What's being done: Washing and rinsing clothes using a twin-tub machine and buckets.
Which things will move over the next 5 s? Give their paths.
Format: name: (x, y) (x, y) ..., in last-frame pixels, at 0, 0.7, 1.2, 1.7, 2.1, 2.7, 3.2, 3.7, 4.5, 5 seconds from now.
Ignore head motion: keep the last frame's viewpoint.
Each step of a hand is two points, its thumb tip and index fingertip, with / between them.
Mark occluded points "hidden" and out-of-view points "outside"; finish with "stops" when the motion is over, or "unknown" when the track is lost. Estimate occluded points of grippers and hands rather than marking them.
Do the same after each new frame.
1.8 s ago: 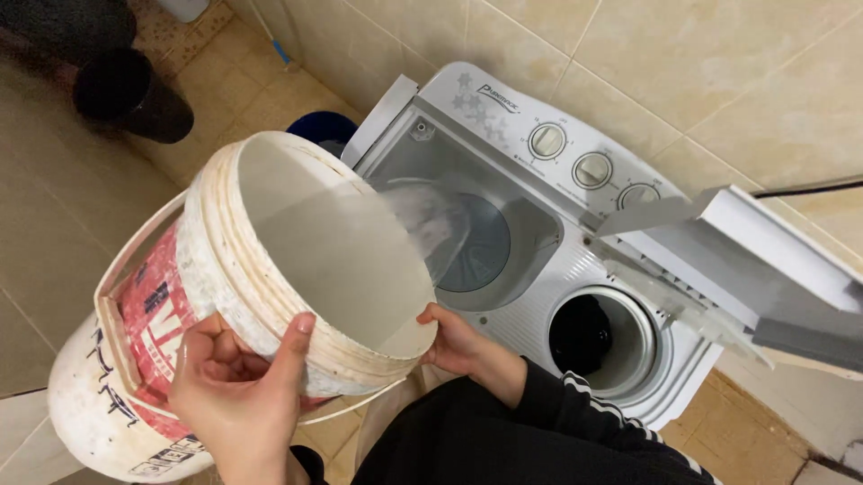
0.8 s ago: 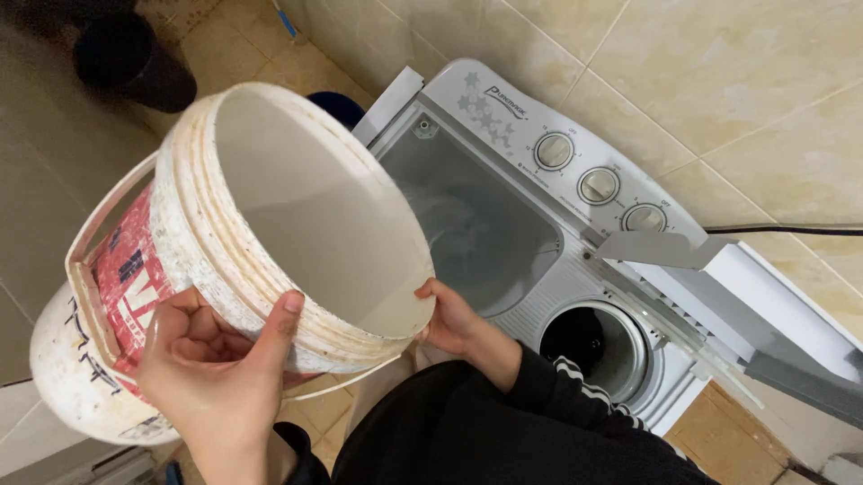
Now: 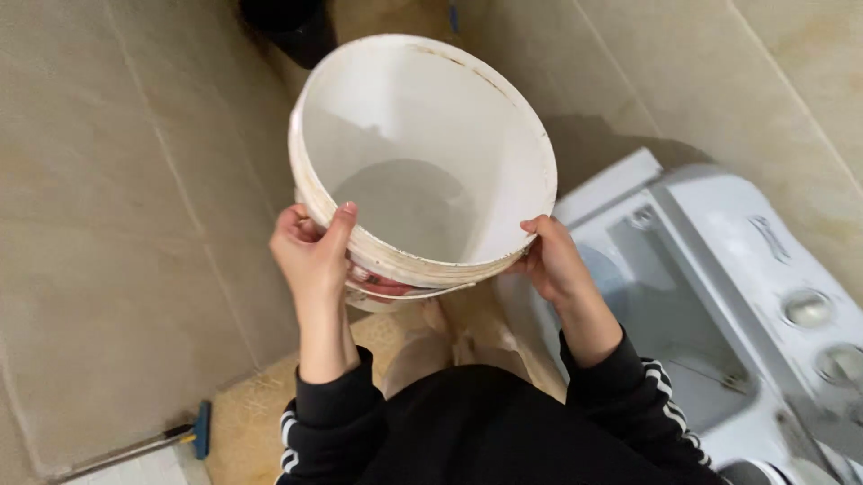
white plastic bucket with red label: (418, 172) (387, 113) (386, 74) (361, 57) (360, 51) (381, 49) (347, 51) (372, 43) outside outside
black plastic bucket: (290, 27) (290, 27) (290, 27) (290, 27) (290, 27) (290, 27) (290, 27) (287, 149) (241, 28) (307, 62)
left hand: (346, 205)/(329, 212) (388, 218)/(358, 213) (415, 206)/(400, 197) (419, 203)/(404, 200) (413, 198)/(404, 196) (397, 195)/(398, 196) (348, 165)/(338, 165) (327, 186)/(334, 197) (288, 106)/(290, 105) (320, 98)/(317, 100)
right hand: (528, 222)/(506, 216) (445, 142)/(481, 135) (418, 153)/(448, 147) (384, 138)/(406, 122) (371, 141)/(391, 119) (352, 166)/(369, 141) (440, 103)/(455, 101) (436, 111)/(442, 114) (426, 141)/(423, 155) (407, 106)/(399, 120)

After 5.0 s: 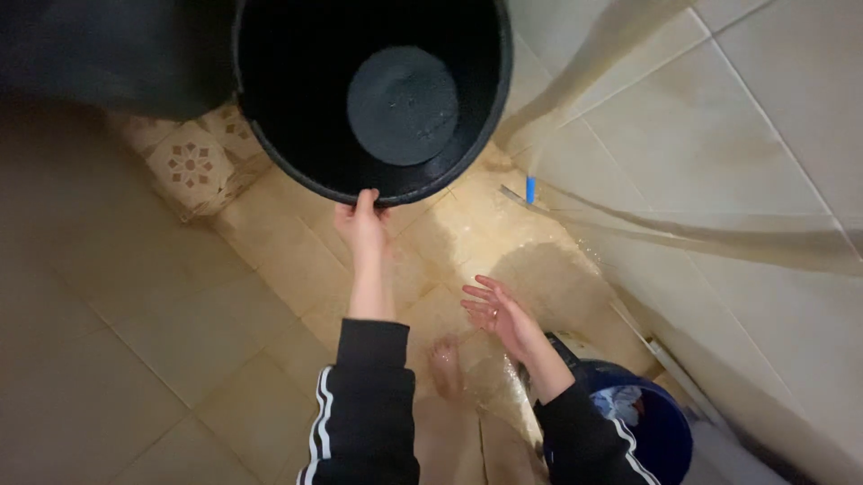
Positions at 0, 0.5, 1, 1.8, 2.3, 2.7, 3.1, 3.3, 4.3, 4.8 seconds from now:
black plastic bucket: (374, 92) (410, 87) stops
wet blue-grey garment: hidden hidden (487, 239) (487, 239) (486, 226) (532, 222) (574, 300) (578, 331) (508, 262) (500, 282)
left hand: (370, 190)/(364, 190) (388, 196)/(387, 194) (424, 237)/(416, 230) (429, 261)/(417, 237) (443, 242)/(431, 212) (462, 256)/(436, 240) (497, 239)/(529, 259) (525, 251)/(536, 264) (511, 280)/(508, 277) (482, 265)/(477, 268)
right hand: (499, 288)/(477, 278) (526, 308)/(508, 303) (539, 283)/(535, 277) (500, 230)/(514, 219) (486, 244)/(487, 251) (553, 254)/(550, 241) (656, 364)/(638, 352) (669, 400)/(648, 400) (548, 299)/(545, 291) (518, 297)/(512, 291)

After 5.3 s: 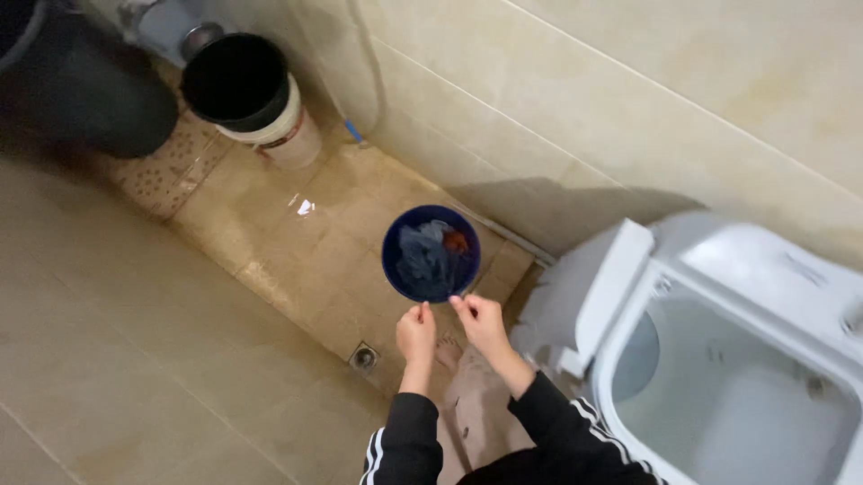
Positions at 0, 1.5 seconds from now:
left hand: (425, 303)/(425, 320) outside
right hand: (457, 303)/(466, 313) outside

